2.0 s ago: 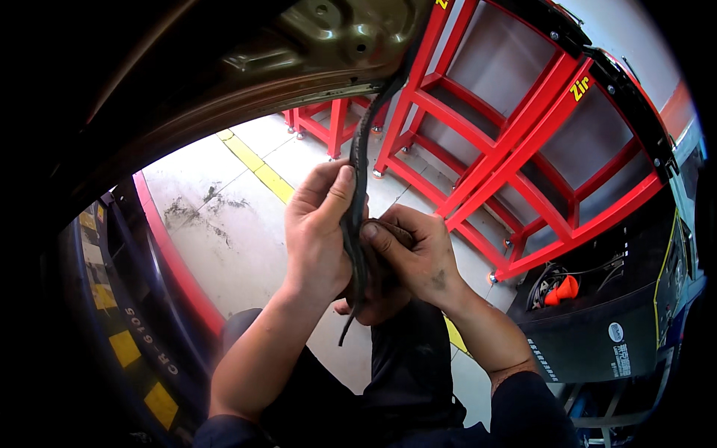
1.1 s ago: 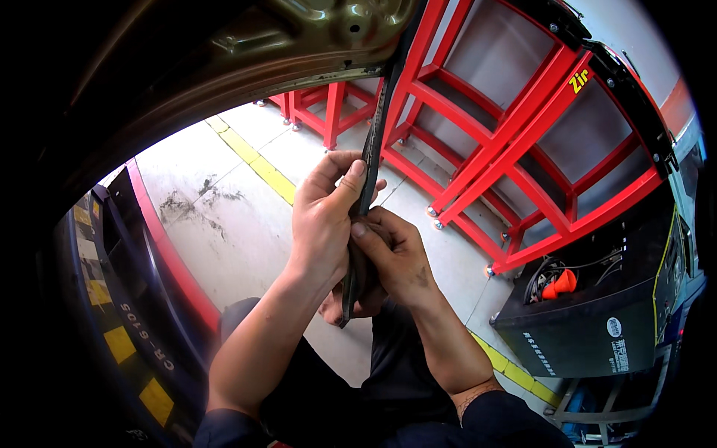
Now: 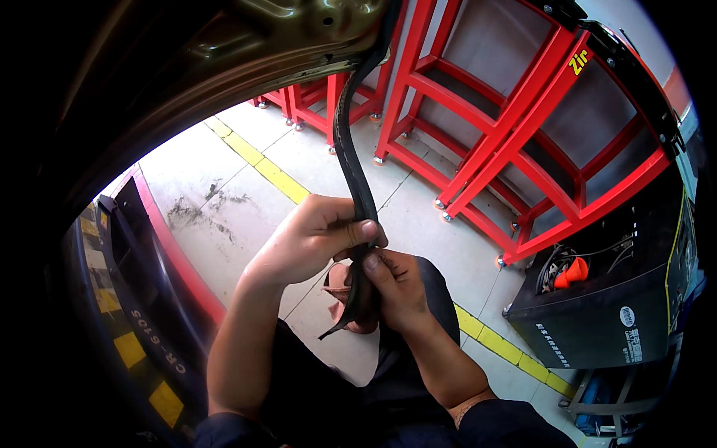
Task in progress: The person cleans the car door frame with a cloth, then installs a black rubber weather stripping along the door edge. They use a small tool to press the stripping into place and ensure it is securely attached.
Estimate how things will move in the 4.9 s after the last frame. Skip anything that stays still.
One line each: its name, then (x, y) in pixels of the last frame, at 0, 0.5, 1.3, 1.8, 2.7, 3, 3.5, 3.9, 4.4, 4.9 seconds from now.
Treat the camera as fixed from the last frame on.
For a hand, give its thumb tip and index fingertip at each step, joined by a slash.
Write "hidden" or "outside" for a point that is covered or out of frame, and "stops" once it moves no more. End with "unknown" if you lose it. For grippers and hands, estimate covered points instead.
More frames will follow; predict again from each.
black rubber weather strip: (360, 190) (351, 191) (378, 195) (361, 194) (365, 187) (357, 186) (348, 182) (348, 177) (389, 205) (391, 190)
brown cloth: (350, 300) (334, 321) (355, 318) (397, 260) (356, 296) (352, 294) (340, 323) (340, 332) (350, 313) (360, 300)
left hand: (376, 227)/(375, 238) (364, 214)/(374, 225) (388, 245)/(388, 243) (381, 236)/(381, 218) (374, 213)/(376, 208) (373, 199)/(359, 213) (361, 194)/(351, 206) (358, 192)/(349, 203) (385, 190)/(384, 192) (393, 211)/(409, 238)
right hand: (363, 259)/(341, 265) (349, 300)/(331, 314) (377, 292)/(362, 290) (459, 218)/(402, 209) (370, 264)/(356, 277) (358, 285)/(349, 291) (353, 315)/(354, 324) (352, 329)/(351, 335) (380, 291)/(366, 291) (389, 265)/(369, 268)

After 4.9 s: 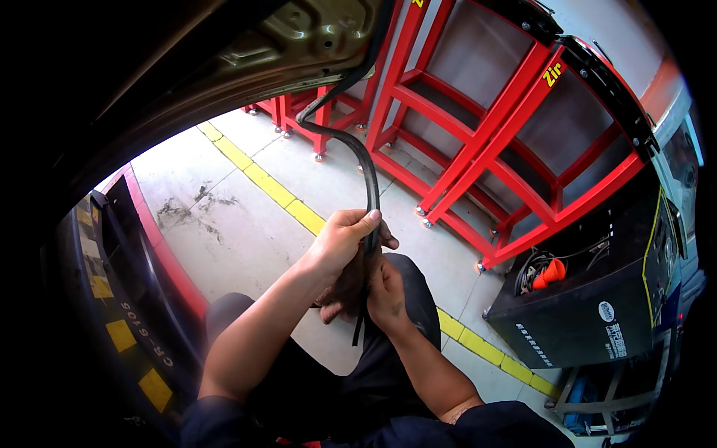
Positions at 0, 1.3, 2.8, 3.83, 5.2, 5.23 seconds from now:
black rubber weather strip: (372, 190) (341, 211) (337, 182) (360, 166) (348, 145) (352, 141)
brown cloth: (343, 291) (328, 334) (389, 285) (338, 250) (347, 263) (347, 260)
left hand: (374, 208)/(388, 233) (338, 181)/(352, 196) (325, 186)/(347, 196) (344, 208)/(344, 213) (342, 190)/(363, 203) (344, 190)/(365, 204)
right hand: (370, 258)/(351, 262) (344, 342)/(342, 358) (434, 254)/(410, 244) (364, 190)/(358, 185) (366, 92)/(354, 141) (369, 91)/(358, 141)

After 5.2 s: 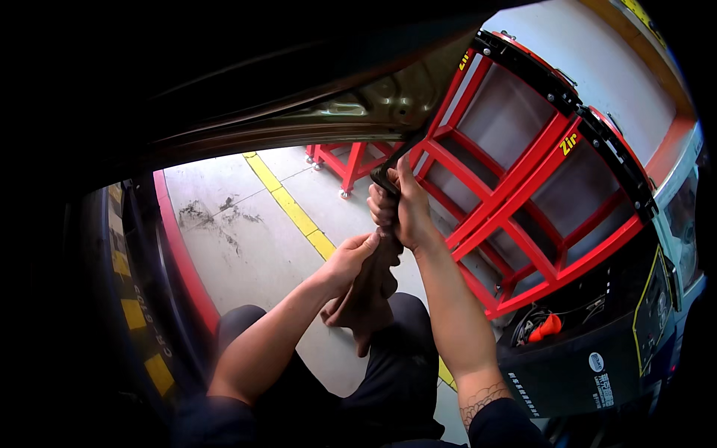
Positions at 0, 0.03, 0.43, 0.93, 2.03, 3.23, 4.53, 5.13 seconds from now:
black rubber weather strip: (389, 190) (393, 187) (409, 190) (405, 214) (417, 205) (345, 200) (308, 163) (174, 211)
brown cloth: (367, 293) (367, 291) (373, 287) (377, 290) (345, 329) (318, 327) stops
left hand: (375, 229)/(391, 243) (378, 229)/(393, 244) (388, 241)/(400, 254) (390, 259)/(399, 259) (353, 317)/(353, 313) (343, 213)/(341, 195) (187, 196)/(180, 193) (167, 186)/(153, 173)
right hand: (413, 149)/(396, 189) (415, 148)/(398, 189) (423, 142)/(405, 174) (437, 131)/(411, 160) (465, 119)/(434, 142) (341, 212)/(334, 210) (364, 153)/(350, 170) (310, 160)/(300, 170)

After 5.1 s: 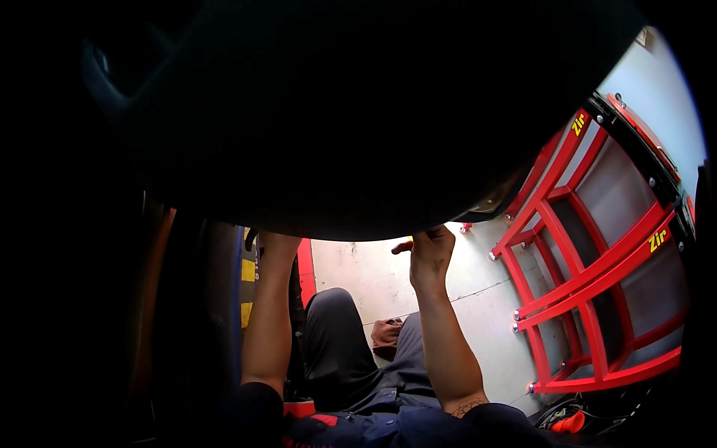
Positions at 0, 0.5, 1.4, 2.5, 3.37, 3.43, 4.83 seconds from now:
black rubber weather strip: (304, 220) (229, 226) (330, 200) (323, 195) (324, 206) (328, 203) hidden
left hand: (304, 197)/(294, 186) (278, 202)/(272, 188) (263, 191)/(250, 194) (252, 186)/(244, 186) (247, 193)/(238, 190) (249, 193)/(238, 189) (269, 200)/(267, 188)
right hand: (412, 211)/(405, 215) (429, 216)/(418, 217) (434, 207)/(424, 214) (442, 202)/(432, 205) (444, 212)/(427, 206) (445, 213)/(430, 207) (447, 222)/(445, 216)

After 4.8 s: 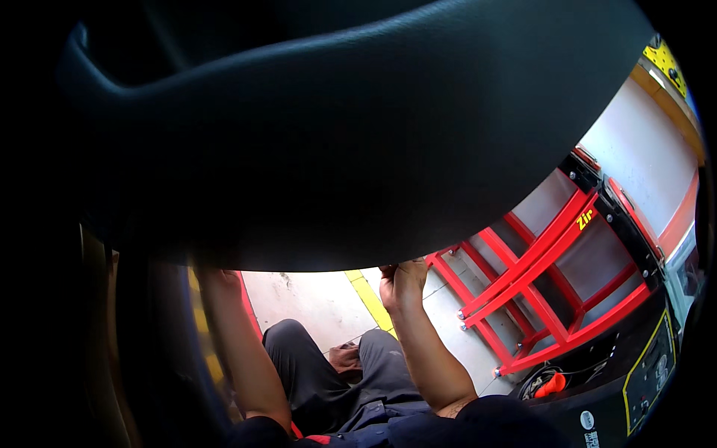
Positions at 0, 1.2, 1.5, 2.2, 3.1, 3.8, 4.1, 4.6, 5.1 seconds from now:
left hand: (210, 240)/(205, 228) (190, 235)/(203, 220) (192, 239)/(206, 223) (205, 250)/(211, 236) (209, 247)/(223, 238) (219, 246)/(238, 235) (228, 250)/(242, 242) (227, 251)/(241, 239) (298, 253)/(307, 239)
right hand: (395, 240)/(393, 236) (375, 236)/(367, 238) (361, 237)/(353, 234) (359, 248)/(348, 242) (377, 243)/(366, 243) (378, 239)/(367, 242) (376, 243)/(368, 244) (410, 243)/(396, 248) (399, 245)/(391, 244)

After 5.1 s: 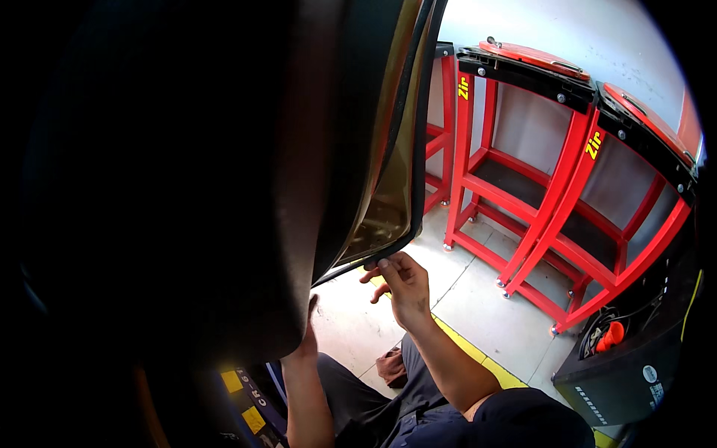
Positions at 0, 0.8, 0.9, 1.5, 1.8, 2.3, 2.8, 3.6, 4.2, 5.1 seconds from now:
black rubber weather strip: (345, 270) (341, 277) (341, 274) (336, 274) (336, 273) (311, 276) (309, 280) (306, 287) (303, 288) (272, 308)
left hand: (285, 301)/(291, 284) (304, 300)/(295, 282) (300, 301)/(294, 284) (287, 289)/(289, 290) (284, 290)/(291, 295) (263, 288)/(273, 288) (253, 281)/(260, 272) (251, 275)/(260, 267) (254, 287)/(265, 284) (252, 298)/(266, 303)
right hand: (381, 261)/(374, 261) (379, 267)/(372, 263) (379, 265)/(374, 264) (378, 259)/(375, 267) (379, 257)/(375, 267) (359, 258)/(355, 261) (339, 263)/(352, 264) (341, 298)/(344, 282) (343, 289)/(348, 283) (328, 322)/(329, 332)

